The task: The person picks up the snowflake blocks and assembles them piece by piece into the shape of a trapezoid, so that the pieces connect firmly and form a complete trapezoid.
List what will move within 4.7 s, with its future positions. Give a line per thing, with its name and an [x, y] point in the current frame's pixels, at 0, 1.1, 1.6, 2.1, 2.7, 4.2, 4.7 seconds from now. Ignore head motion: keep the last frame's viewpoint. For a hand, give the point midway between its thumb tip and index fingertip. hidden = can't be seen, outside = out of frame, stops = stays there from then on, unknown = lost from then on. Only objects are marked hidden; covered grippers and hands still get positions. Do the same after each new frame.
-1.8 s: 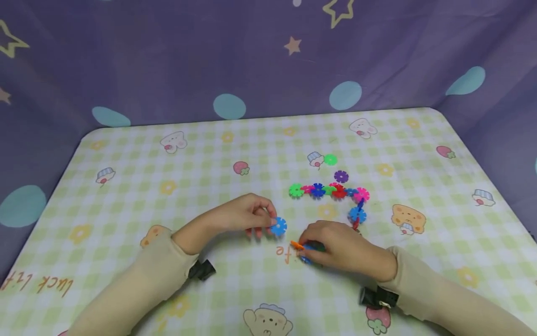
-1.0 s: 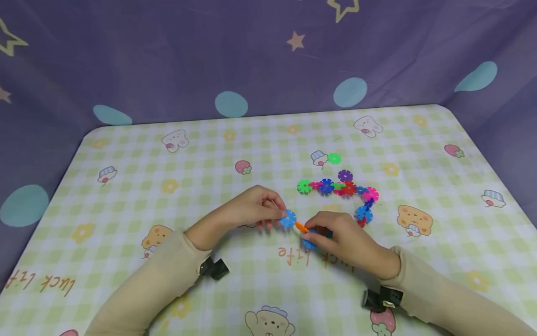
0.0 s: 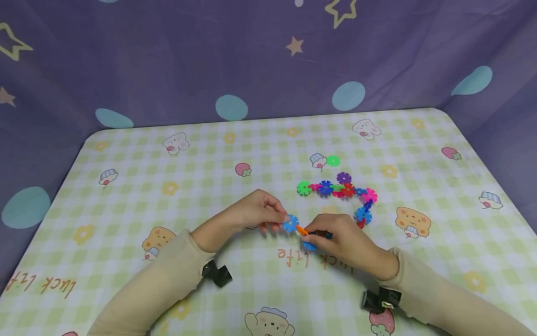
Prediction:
light blue snowflake block: [290, 223] [291, 220] [291, 224] [292, 225] [287, 236] [294, 242] [294, 238]
left hand: [282, 220] [284, 217] [284, 220] [284, 221] [282, 214] [329, 166] [325, 164]
right hand: [297, 239] [297, 234] [298, 238] [297, 239] [294, 251] [297, 256] [297, 250]

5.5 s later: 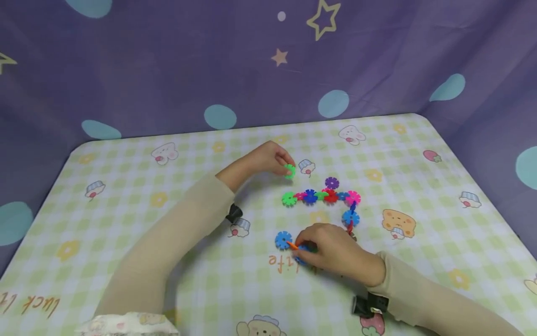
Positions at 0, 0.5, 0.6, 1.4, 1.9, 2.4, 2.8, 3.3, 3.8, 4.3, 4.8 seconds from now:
multicolored snowflake block chain: [351, 218] [350, 217] [350, 218] [351, 215] [352, 213] [351, 213] [353, 211] [355, 207] [354, 207] [354, 209] [355, 216]
light blue snowflake block: [284, 241] [283, 240] [283, 241] [285, 229] [289, 228] [287, 225] [289, 224] [292, 223] [291, 227] [289, 236] [292, 249]
green snowflake block: [289, 171] [272, 213] [271, 216] [271, 220] [277, 217] [277, 215] [278, 215] [280, 216] [280, 221] [281, 228] [280, 243]
left hand: [286, 172] [266, 211] [265, 213] [264, 220] [269, 218] [270, 215] [270, 214] [271, 217] [272, 221] [273, 228] [277, 185]
right hand: [287, 253] [283, 248] [281, 246] [280, 235] [285, 235] [285, 238] [292, 234] [293, 231] [292, 232] [292, 242] [294, 256]

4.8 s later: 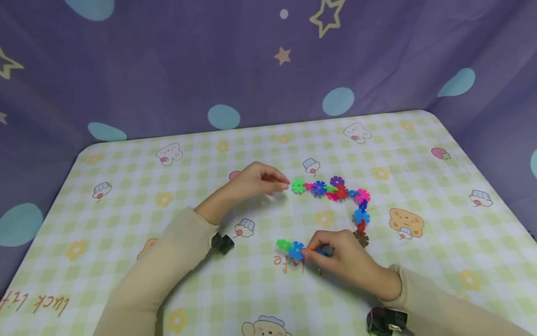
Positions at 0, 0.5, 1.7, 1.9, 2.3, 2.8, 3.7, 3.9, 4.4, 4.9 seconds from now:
multicolored snowflake block chain: [361, 217] [366, 217] [368, 216] [370, 214] [368, 206] [368, 191] stops
light blue snowflake block: [296, 250] [302, 249] [304, 246] [306, 245] [307, 242] [316, 227] stops
green snowflake block: [284, 245] [290, 242] [292, 240] [294, 238] [295, 237] [304, 222] [301, 222] [304, 217] stops
purple snowflake block: [336, 181] [336, 181] [332, 180] [327, 181] [317, 186] [293, 173] [287, 215] [292, 212] [296, 210] [296, 211]
left hand: [281, 185] [322, 173] [325, 180] [320, 181] [309, 188] [287, 177] [279, 213] [284, 209] [288, 206] [289, 207]
right hand: [299, 257] [304, 255] [307, 251] [307, 250] [310, 246] [318, 233] [298, 223] [302, 220] stops

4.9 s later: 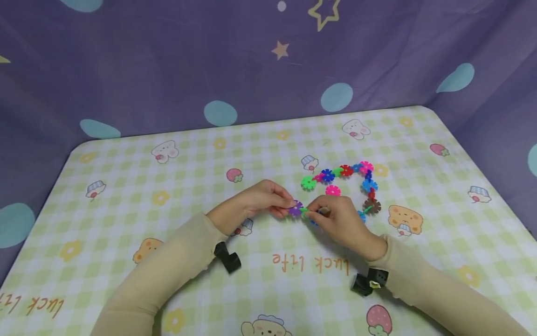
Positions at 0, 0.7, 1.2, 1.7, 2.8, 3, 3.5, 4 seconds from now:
multicolored snowflake block chain: [369, 186] [373, 187] [380, 186] stops
green snowflake block: [305, 212] [312, 219] [316, 220] [315, 221] [315, 220] [316, 218] [319, 214] [319, 214]
purple snowflake block: [295, 209] [301, 217] [305, 219] [305, 220] [304, 218] [305, 216] [307, 210] [307, 210]
pink snowflake block: [332, 191] [332, 191] [332, 191] [330, 193] [290, 203] [294, 201] stops
left hand: [288, 205] [313, 197] [327, 190] [322, 192] [281, 199] [284, 198] stops
right hand: [299, 215] [308, 223] [313, 224] [313, 224] [297, 223] [298, 220] [301, 215] [301, 215]

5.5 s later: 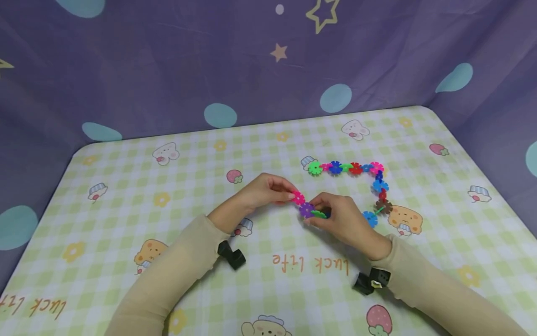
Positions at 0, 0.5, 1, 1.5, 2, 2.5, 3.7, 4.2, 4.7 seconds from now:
purple snowflake block: [306, 210] [305, 210] [306, 210] [306, 210] [306, 209] [308, 207] [309, 207] [308, 208] [308, 197]
right hand: [300, 214] [300, 214] [300, 215] [300, 214] [301, 213] [302, 212] [302, 213] [301, 215] [323, 184]

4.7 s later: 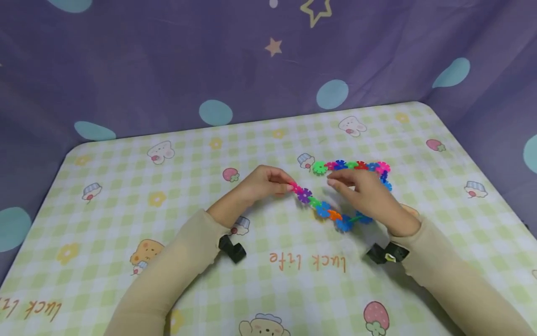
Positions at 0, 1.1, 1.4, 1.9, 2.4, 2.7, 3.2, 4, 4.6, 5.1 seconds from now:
multicolored snowflake block chain: [386, 186] [369, 191] [369, 196] [365, 205] [379, 201] [379, 201] [378, 204] [380, 198] [373, 174] [373, 177]
light blue snowflake block: [324, 210] [323, 209] [320, 215] [314, 231] [314, 228] [313, 229] [308, 229] [315, 236] hidden hidden
green snowflake block: [315, 203] [314, 200] [311, 207] [304, 222] [305, 221] [304, 221] [299, 219] [305, 231] [329, 231] [328, 232]
purple snowflake block: [305, 195] [305, 192] [303, 199] [294, 215] [294, 215] [293, 215] [289, 212] [292, 228] [316, 230] [314, 233]
pink snowflake block: [296, 188] [299, 184] [296, 190] [287, 207] [288, 207] [286, 207] [283, 204] [282, 225] [304, 227] [302, 228]
left hand: [288, 187] [292, 184] [291, 190] [280, 207] [280, 207] [278, 206] [275, 204] [275, 227] [300, 231] [298, 234]
right hand: [320, 182] [322, 172] [315, 180] [303, 197] [291, 210] [289, 210] [287, 210] [303, 239] stops

